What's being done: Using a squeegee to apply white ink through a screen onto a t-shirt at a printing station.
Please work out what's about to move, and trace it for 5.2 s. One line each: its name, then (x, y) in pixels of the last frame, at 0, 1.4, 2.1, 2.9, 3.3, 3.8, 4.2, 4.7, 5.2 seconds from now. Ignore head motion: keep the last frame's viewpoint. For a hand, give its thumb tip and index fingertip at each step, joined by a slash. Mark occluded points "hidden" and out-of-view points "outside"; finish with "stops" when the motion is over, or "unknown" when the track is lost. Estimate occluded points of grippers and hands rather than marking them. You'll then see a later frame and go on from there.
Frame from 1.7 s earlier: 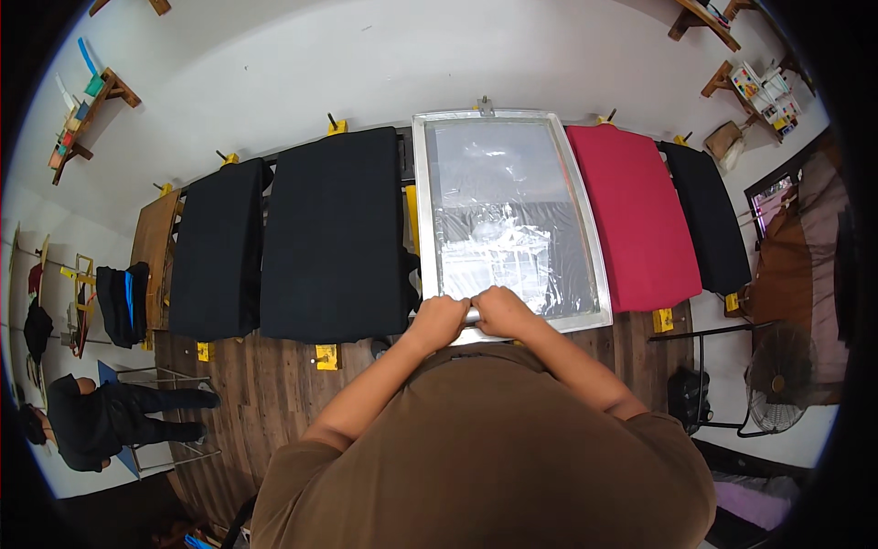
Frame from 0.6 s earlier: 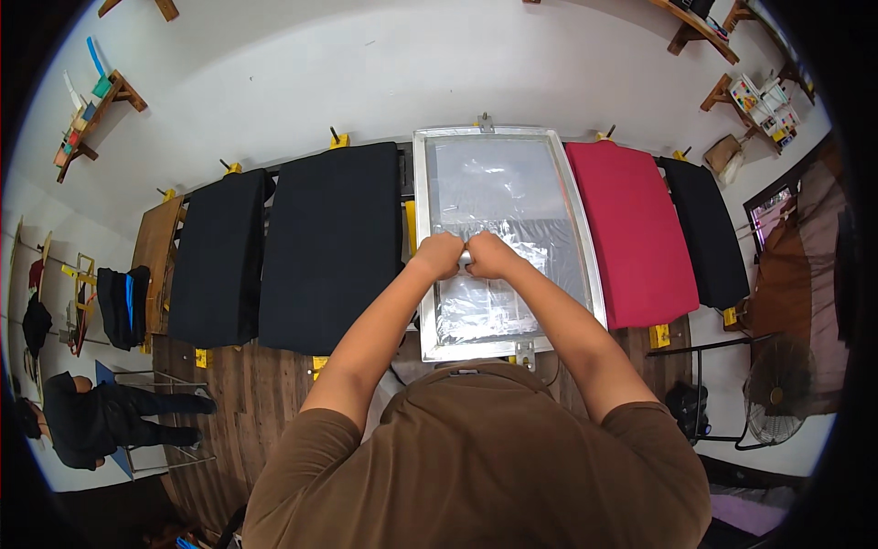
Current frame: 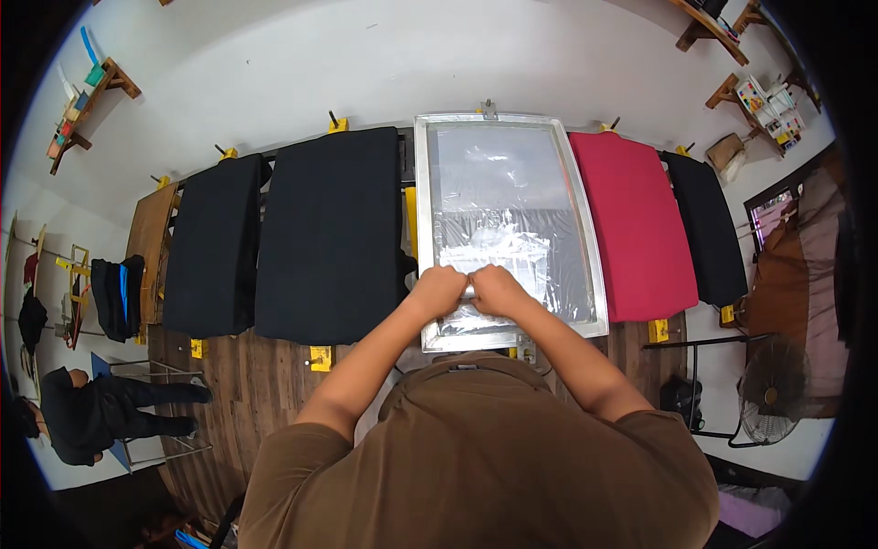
metal-handled squeegee: (468, 291) (470, 312) (465, 246) (472, 327) (471, 312) (467, 277) (472, 322) (469, 251) (467, 276)
left hand: (452, 292)/(454, 289) (455, 309)/(459, 300) (455, 258)/(453, 249) (455, 325)/(457, 319) (458, 316)/(456, 308) (455, 280)/(457, 271) (461, 323)/(457, 317) (460, 265)/(456, 253) (457, 278)/(454, 270)
right hand: (479, 297)/(479, 289) (480, 312)/(476, 301) (473, 259)/(474, 249) (477, 329)/(479, 317) (477, 321)/(480, 309) (475, 283)/(476, 272) (479, 325)/(479, 315) (477, 263)/(478, 254) (474, 282)/(472, 271)

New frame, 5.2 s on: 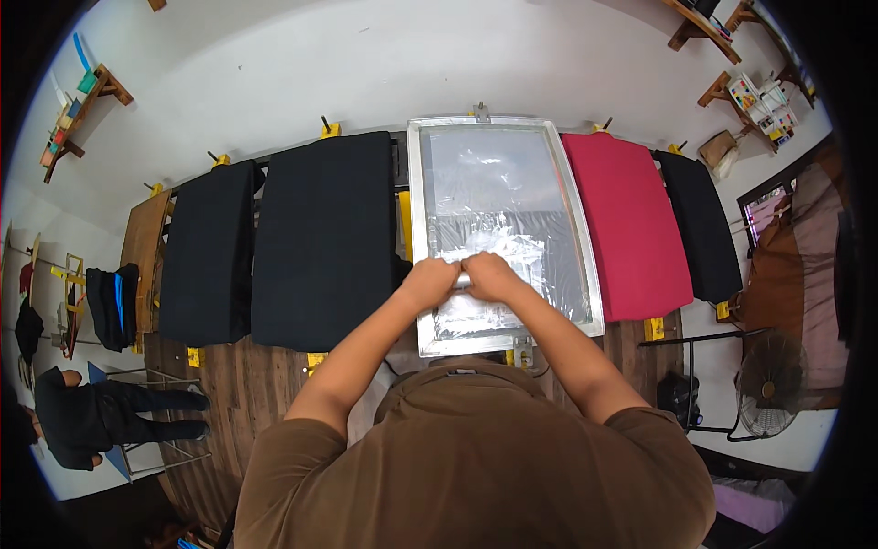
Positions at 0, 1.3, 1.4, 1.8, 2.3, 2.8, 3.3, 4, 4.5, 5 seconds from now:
metal-handled squeegee: (462, 280) (465, 312) (465, 322) (463, 298) (463, 272) (470, 335) (469, 352) (486, 363) stops
left hand: (452, 282)/(450, 274) (451, 307)/(451, 301) (453, 318)/(452, 312) (457, 305)/(451, 293) (455, 277)/(452, 263) (458, 332)/(454, 325) (462, 358)/(463, 328) (420, 311)/(401, 313) (408, 293)/(401, 311) (399, 303)/(392, 327)
right hand: (469, 286)/(467, 274) (473, 309)/(469, 296) (474, 319)/(471, 308) (472, 302)/(463, 287) (467, 277)/(463, 262) (477, 333)/(475, 322) (470, 355)/(472, 333) (580, 300)/(593, 293) (587, 279)/(588, 298) (604, 283)/(603, 302)

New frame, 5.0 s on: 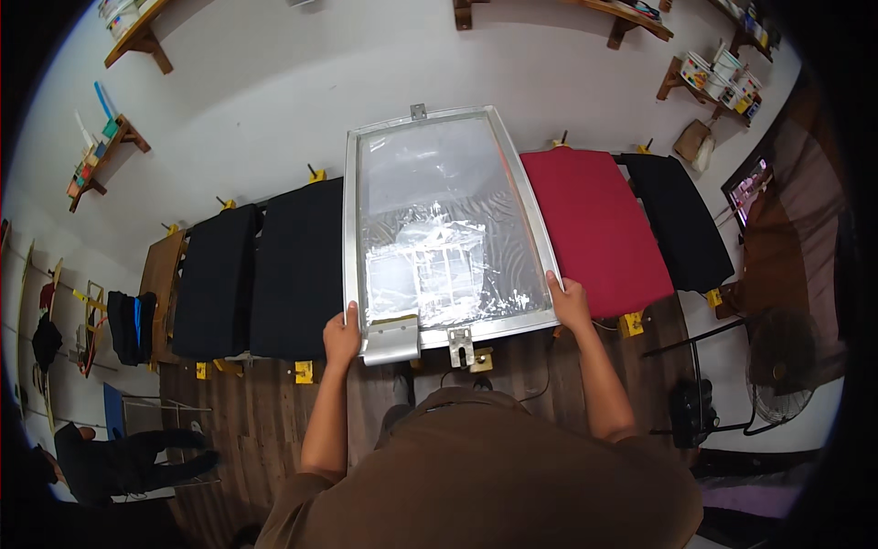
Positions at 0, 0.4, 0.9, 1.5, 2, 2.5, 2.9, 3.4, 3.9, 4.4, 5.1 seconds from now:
metal-handled squeegee: (391, 340) (391, 340) (391, 340) (391, 340) (391, 340) (391, 340) (391, 340) (391, 340) (416, 335) (412, 325) (407, 294)
aluminium-framed printing screen: (442, 222) (444, 238) (453, 237) (451, 240) (448, 241) (448, 240) (451, 233) (442, 237) stops
left hand: (356, 303)/(355, 327) (347, 314)/(345, 343) (351, 310)/(345, 339) (357, 308)/(351, 338) (363, 311)/(358, 334) (370, 316)/(366, 336) (369, 318)/(366, 338) (364, 325)/(367, 342) (344, 316)/(364, 330) (405, 331)/(399, 316) (404, 314)/(399, 300)
right hand: (550, 274)/(558, 296) (543, 282)/(549, 305) (543, 283)/(551, 307) (545, 281)/(552, 305) (538, 283)/(547, 302) (536, 288)/(548, 304) (539, 290)/(548, 305) (538, 293)/(544, 306) (452, 356)/(453, 323) (439, 346)/(435, 328) (415, 312)/(419, 297)

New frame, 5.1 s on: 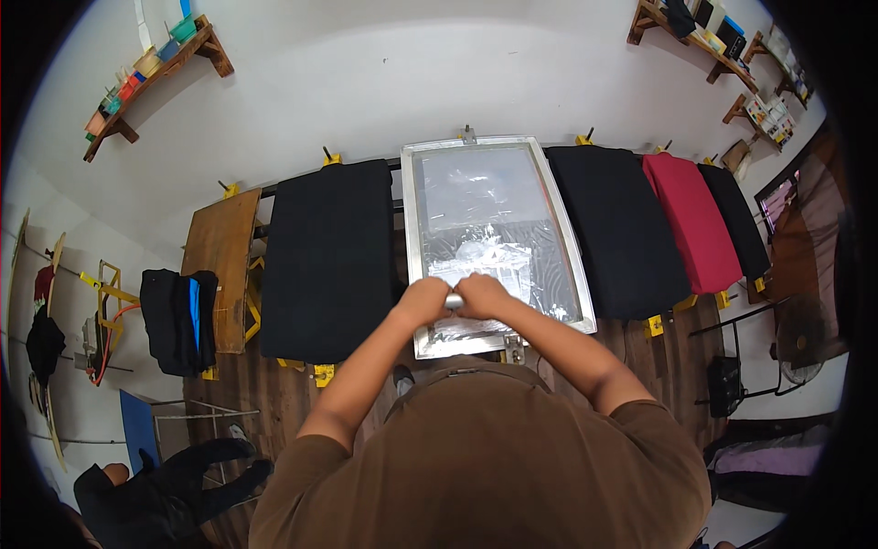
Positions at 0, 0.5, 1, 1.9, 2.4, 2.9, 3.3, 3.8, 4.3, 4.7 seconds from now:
metal-handled squeegee: (453, 299) (448, 268) (456, 324) (451, 266) (456, 318) (456, 308) (450, 274) (457, 320) (454, 285) (451, 265)
left hand: (447, 313)/(443, 300) (445, 278)/(442, 268) (448, 324)/(450, 315) (446, 275)/(445, 263) (447, 319)/(448, 314) (451, 320)/(445, 310) (444, 284)/(445, 271) (450, 324)/(452, 314) (448, 296)/(447, 283) (445, 273)/(447, 261)
right hand: (458, 312)/(461, 297) (457, 277)/(458, 267) (466, 325)/(466, 315) (459, 275)/(458, 267) (465, 328)/(469, 317) (464, 320)/(469, 309) (459, 285)/(460, 274) (466, 327)/(468, 313) (463, 296)/(465, 286) (458, 275)/(461, 266)

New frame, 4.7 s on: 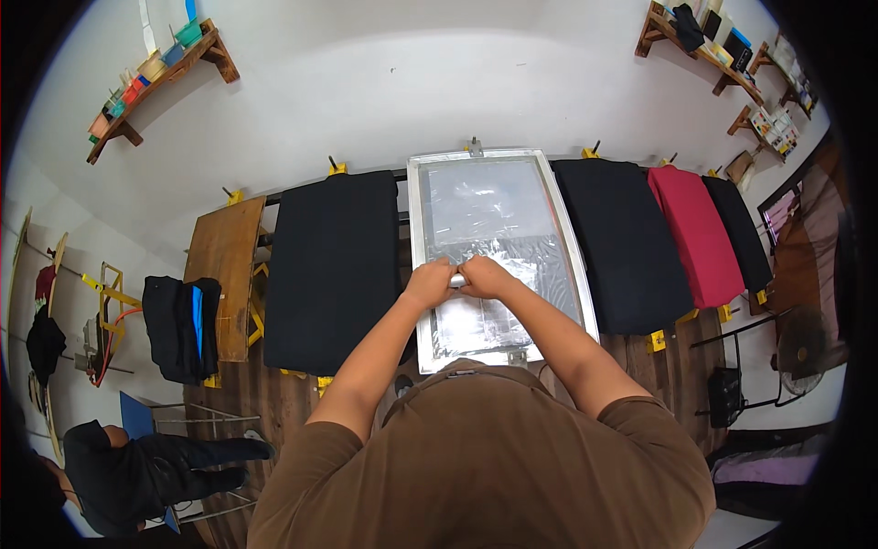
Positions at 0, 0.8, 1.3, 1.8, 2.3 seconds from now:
metal-handled squeegee: (457, 280) (463, 346) (456, 287) (464, 335) (460, 289)
left hand: (451, 288)/(453, 276) (456, 347)/(457, 338) (450, 296)/(452, 283) (455, 337)/(456, 327) (451, 298)/(452, 287)
right hand: (463, 289)/(467, 280) (469, 353)/(472, 340) (465, 297)/(464, 285) (471, 342)/(472, 326) (467, 298)/(467, 288)

